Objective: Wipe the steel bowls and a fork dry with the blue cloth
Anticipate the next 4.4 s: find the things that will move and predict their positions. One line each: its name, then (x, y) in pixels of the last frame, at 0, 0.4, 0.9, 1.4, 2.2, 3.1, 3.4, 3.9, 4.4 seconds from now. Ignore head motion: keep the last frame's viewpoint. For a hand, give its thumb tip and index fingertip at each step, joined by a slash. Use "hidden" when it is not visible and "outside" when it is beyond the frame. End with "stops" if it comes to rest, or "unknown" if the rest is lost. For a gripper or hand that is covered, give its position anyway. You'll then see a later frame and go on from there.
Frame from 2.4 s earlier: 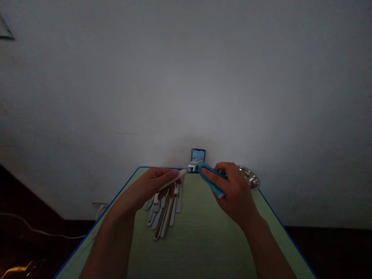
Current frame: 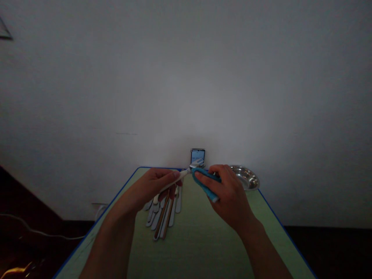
folded blue cloth: (205, 185) (207, 185) (210, 183) (212, 182) (214, 181) (206, 187) (207, 186) (210, 183) (214, 181)
left hand: (183, 175)/(181, 188) (180, 174)/(179, 188) (177, 176)/(176, 190) (175, 176)/(175, 191) (175, 176)/(173, 192) (181, 176)/(178, 189) (179, 175)/(176, 190) (177, 177)/(176, 190) (176, 177)/(175, 191)
right hand: (209, 184)/(195, 173) (210, 184)/(197, 172) (213, 182)/(200, 171) (215, 181)/(203, 170) (217, 180)/(205, 169) (209, 185)/(195, 173) (211, 183)/(197, 173) (215, 182)/(202, 172) (217, 181)/(205, 170)

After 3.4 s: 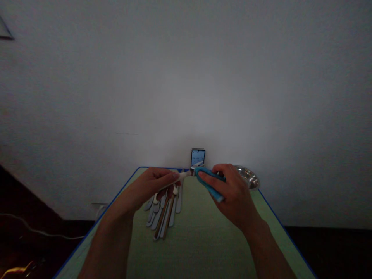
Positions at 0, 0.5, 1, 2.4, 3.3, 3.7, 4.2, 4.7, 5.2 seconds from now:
white-handled steel fork: (184, 175) (182, 176) (181, 177) (182, 179) (181, 173) (180, 167) (188, 170) (192, 171) (193, 170)
folded blue cloth: (209, 185) (212, 183) (215, 181) (212, 183) (218, 179) (218, 178) (212, 182) stops
left hand: (180, 175)/(178, 190) (179, 177)/(177, 190) (178, 177)/(177, 190) (181, 179)/(175, 194) (177, 172)/(179, 184) (173, 171)/(177, 177) (186, 178)/(193, 175) (190, 179)/(195, 179) (190, 179)/(195, 178)
right hand: (212, 183)/(199, 172) (216, 182)/(203, 172) (219, 181)/(206, 169) (216, 182)/(202, 172) (218, 178)/(210, 166) (218, 177)/(210, 165) (212, 182)/(203, 167) stops

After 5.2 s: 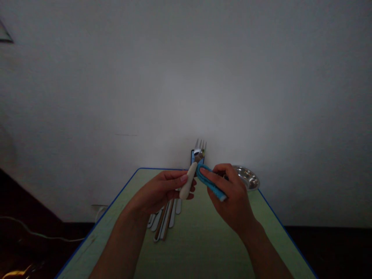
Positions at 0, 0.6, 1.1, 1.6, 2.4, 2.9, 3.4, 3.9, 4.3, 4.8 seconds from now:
folded blue cloth: (210, 184) (210, 186) (208, 189) (207, 191) (206, 195) (205, 199) (211, 187) (209, 188) (208, 191) (207, 195)
left hand: (190, 178)/(195, 178) (191, 180)/(197, 177) (191, 177)/(198, 176) (191, 176)/(198, 174) (189, 173)/(196, 170) (189, 172)/(195, 169) (191, 180)/(197, 175) (192, 182)/(199, 176) (191, 181)/(198, 175) (191, 180)/(197, 172)
right hand: (211, 184)/(201, 169) (210, 184)/(200, 171) (208, 187)/(197, 174) (207, 191)/(194, 178) (205, 194)/(191, 184) (206, 198)/(189, 190) (212, 187)/(199, 172) (211, 187)/(198, 172) (210, 190)/(196, 175) (207, 194)/(192, 182)

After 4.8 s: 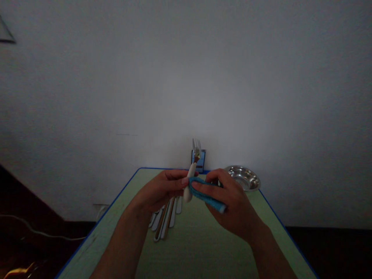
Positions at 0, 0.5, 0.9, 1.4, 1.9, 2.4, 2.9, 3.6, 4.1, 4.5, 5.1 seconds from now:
white-handled steel fork: (192, 170) (191, 170) (191, 173) (191, 179) (192, 175) (193, 172) (191, 170) (191, 170) (193, 173) stops
folded blue cloth: (206, 198) (206, 203) (211, 199) (212, 192) (211, 193) (207, 196) (206, 199) (208, 202) (211, 190) stops
left hand: (190, 182)/(196, 174) (190, 180)/(195, 174) (190, 185)/(194, 178) (191, 192)/(195, 183) (190, 190)/(192, 183) (191, 186)/(191, 179) (190, 182)/(190, 177) (192, 181)/(192, 176) (196, 189)/(200, 177) (199, 189)/(204, 173) (195, 177)/(200, 178)
right hand: (206, 196)/(192, 184) (208, 203)/(190, 194) (210, 200)/(194, 188) (211, 192)/(199, 178) (209, 192)/(196, 179) (206, 196)/(192, 184) (204, 199)/(191, 189) (209, 201)/(193, 193) (212, 189)/(199, 175) (212, 187)/(201, 173) (212, 186)/(201, 173)

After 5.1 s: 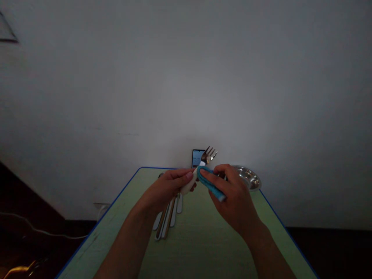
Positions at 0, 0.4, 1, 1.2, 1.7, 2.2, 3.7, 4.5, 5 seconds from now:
folded blue cloth: (210, 185) (211, 186) (209, 189) (208, 190) (206, 194) (204, 197) (208, 193) (211, 187) (209, 189)
left hand: (196, 175)/(201, 176) (196, 177)/(201, 174) (195, 174)/(200, 172) (195, 175)/(200, 172) (194, 173)/(198, 169) (194, 170)/(198, 168) (193, 174)/(197, 170) (196, 182)/(199, 176) (196, 180)/(197, 174)
right hand: (213, 184)/(202, 170) (214, 186)/(200, 172) (212, 189)/(197, 175) (211, 189)/(196, 176) (208, 193)/(192, 182) (205, 196)/(190, 188) (211, 192)/(195, 180) (215, 188)/(200, 172) (213, 190)/(197, 175)

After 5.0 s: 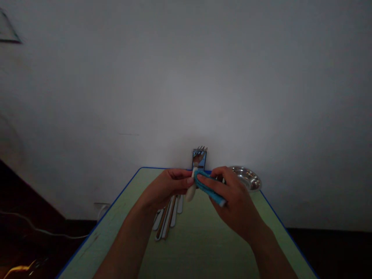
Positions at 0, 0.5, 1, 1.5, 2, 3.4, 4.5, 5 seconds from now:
white-handled steel fork: (194, 172) (193, 170) (192, 168) (191, 166) (189, 164) (188, 161) (195, 175) (195, 178)
folded blue cloth: (209, 190) (208, 193) (207, 194) (207, 196) (205, 199) (203, 202) (212, 189) (212, 188)
left hand: (196, 181)/(198, 175) (195, 177)/(195, 172) (194, 176)/(195, 171) (193, 172)/(194, 168) (191, 168)/(192, 166) (190, 165)/(191, 162) (196, 183)/(200, 175) (199, 184)/(202, 178)
right hand: (214, 191)/(197, 176) (212, 192)/(195, 179) (211, 194)/(193, 181) (211, 195)/(194, 184) (208, 197)/(191, 187) (207, 200)/(189, 195) (215, 189)/(201, 175) (215, 188)/(201, 173)

